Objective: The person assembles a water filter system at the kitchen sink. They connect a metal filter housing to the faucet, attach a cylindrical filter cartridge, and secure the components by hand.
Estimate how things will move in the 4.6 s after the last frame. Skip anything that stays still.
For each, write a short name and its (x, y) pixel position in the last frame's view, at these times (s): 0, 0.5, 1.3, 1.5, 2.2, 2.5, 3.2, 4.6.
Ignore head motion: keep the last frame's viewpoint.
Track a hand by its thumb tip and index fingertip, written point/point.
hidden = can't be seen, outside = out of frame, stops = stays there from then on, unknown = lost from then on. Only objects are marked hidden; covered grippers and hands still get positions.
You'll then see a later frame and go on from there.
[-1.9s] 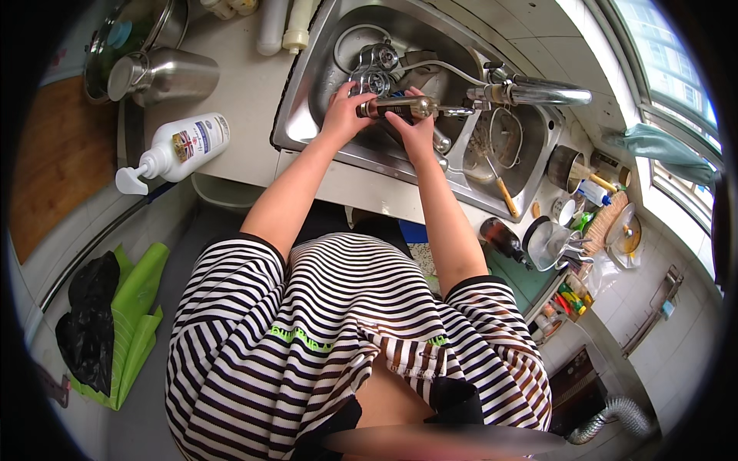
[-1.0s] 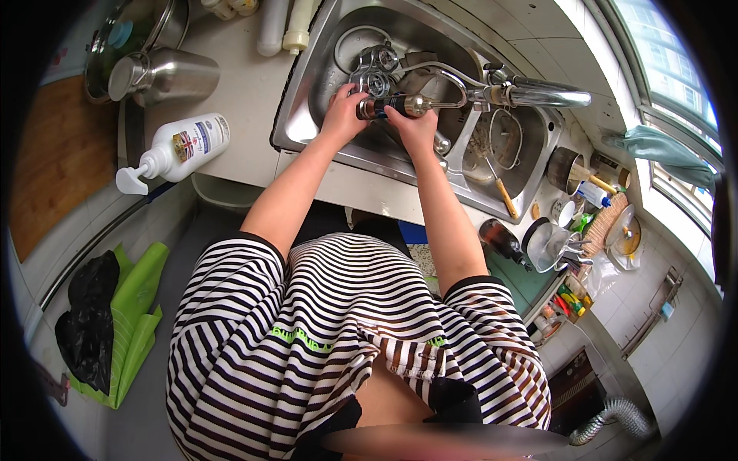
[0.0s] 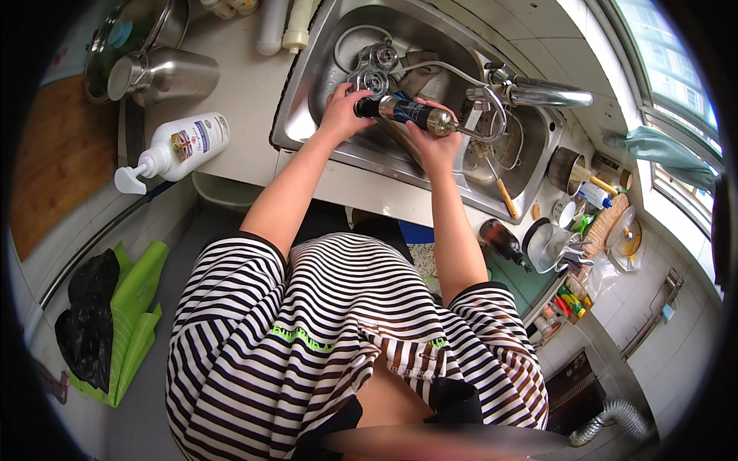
steel filter housing with curved spout: (415, 113) (438, 122) (415, 91) (422, 91) (443, 115) (434, 118) (434, 116) (422, 90)
black cylindrical filter cartridge: (367, 107) (373, 102) (377, 99) (387, 101) (400, 112) (394, 112) stops
left hand: (369, 121)/(369, 94) (369, 116)/(367, 95) (368, 115)/(364, 86) (361, 104)/(342, 79) (368, 95)/(366, 102) (365, 92)/(366, 98) stops
right hand: (404, 124)/(425, 102) (428, 131)/(454, 112) (389, 100)/(417, 77) (398, 99)/(421, 80) (418, 111)/(439, 102) (409, 114)/(428, 105) (412, 121)/(424, 100) (404, 118)/(411, 100)

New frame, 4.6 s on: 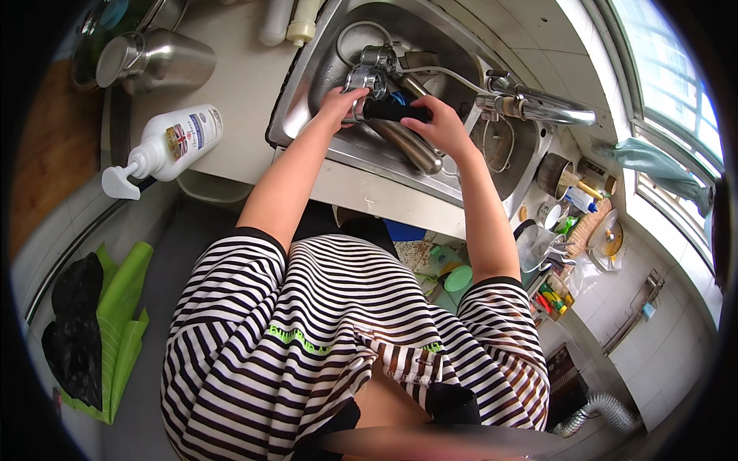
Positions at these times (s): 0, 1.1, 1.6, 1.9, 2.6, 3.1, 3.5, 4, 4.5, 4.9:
steel filter housing with curved spout: (417, 90) (417, 90) (417, 90) (414, 87) (441, 96) (415, 75) (449, 93) (445, 107) (396, 99) (397, 99)
black cylindrical filter cartridge: (395, 112) (391, 113) (389, 110) (384, 105) (385, 99) (379, 96) (387, 102) (382, 100) hidden hidden
right hand: (406, 120)/(413, 103) (389, 125)/(403, 112) (430, 91)/(439, 82) (412, 100)/(421, 87) (414, 114)/(430, 99) (398, 93)/(423, 74) (417, 98)/(445, 81) (412, 110)/(444, 91) (374, 114)/(390, 85) (387, 111)/(395, 85)

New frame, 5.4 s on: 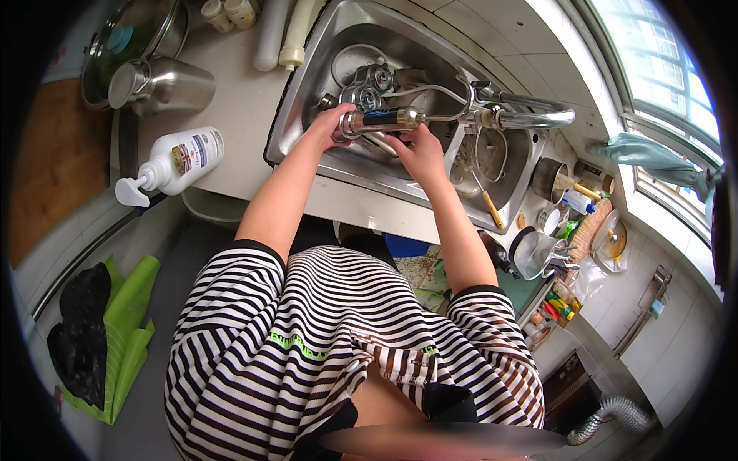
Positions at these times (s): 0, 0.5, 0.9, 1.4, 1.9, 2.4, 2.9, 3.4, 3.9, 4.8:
steel filter housing with curved spout: (387, 120) (389, 112) (385, 128) (383, 139) (381, 141) (385, 143) (381, 146) (390, 138) stops
chrome three-socket filter base: (361, 98) (351, 94) (343, 102) (348, 104) (349, 102) (354, 105) (362, 99) (358, 98) stops
left hand: (354, 106)/(355, 115) (346, 98)/(343, 107) (345, 104)/(339, 112) (348, 111)/(344, 118) (350, 111)/(339, 119) (354, 114)/(344, 118) (358, 109)/(348, 108) stops
right hand: (388, 142)/(400, 131) (412, 128)/(398, 102) (394, 139)/(393, 116) (385, 155)/(399, 137) (381, 162)/(397, 141) (396, 158)/(395, 145) (384, 168)/(388, 156) (399, 144)/(397, 136) (394, 154)/(393, 139) (386, 155)/(395, 141)

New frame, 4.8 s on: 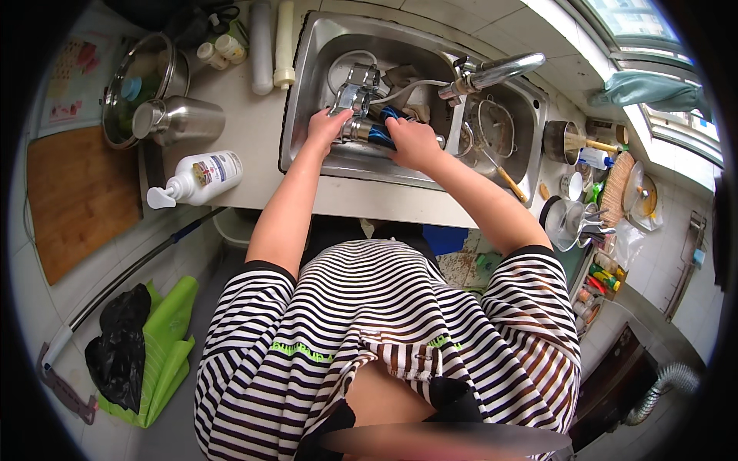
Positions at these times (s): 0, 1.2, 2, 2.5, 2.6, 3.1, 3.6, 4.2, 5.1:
right hand: (392, 148)/(397, 134) (401, 134)/(395, 123) (384, 148)/(396, 125) (382, 145)/(391, 125) (382, 145)/(391, 127) (386, 150)/(391, 127) (379, 149)/(385, 128) (390, 144)/(390, 121) (388, 146)/(387, 120)

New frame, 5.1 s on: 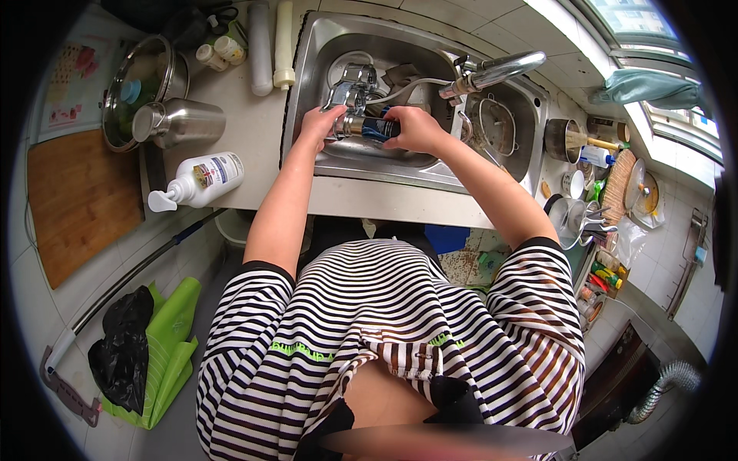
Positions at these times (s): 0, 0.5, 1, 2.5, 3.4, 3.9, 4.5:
steel filter housing with curved spout: (386, 129) (386, 131) (384, 132) (367, 117) (371, 128) (381, 119) (374, 129)
left hand: (346, 107)/(342, 114) (345, 108)/(342, 115) (340, 110)/(337, 117) (334, 109)/(354, 112) (338, 114)/(356, 118) (342, 113)/(359, 117) (346, 111)/(366, 115)
right hand: (388, 146)/(387, 120) (381, 145)/(384, 122) (389, 147)/(385, 123) (389, 144)/(374, 58) (379, 143)/(380, 81) (384, 134)/(397, 77) (383, 151)/(391, 69)

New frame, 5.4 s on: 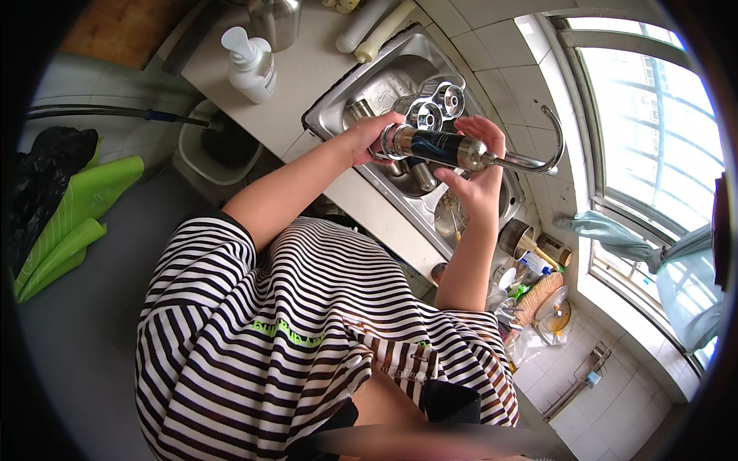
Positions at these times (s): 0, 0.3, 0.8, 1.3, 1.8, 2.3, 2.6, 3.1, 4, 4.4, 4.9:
right hand: (435, 160)/(473, 119) (433, 160)/(475, 121) (432, 172)/(463, 126) (431, 166)/(468, 129) (429, 176)/(460, 126) (428, 177)/(458, 125) (423, 170)/(456, 142) (420, 168)/(455, 141) (424, 168)/(461, 149) (426, 174)/(456, 144) (426, 177)/(454, 143)

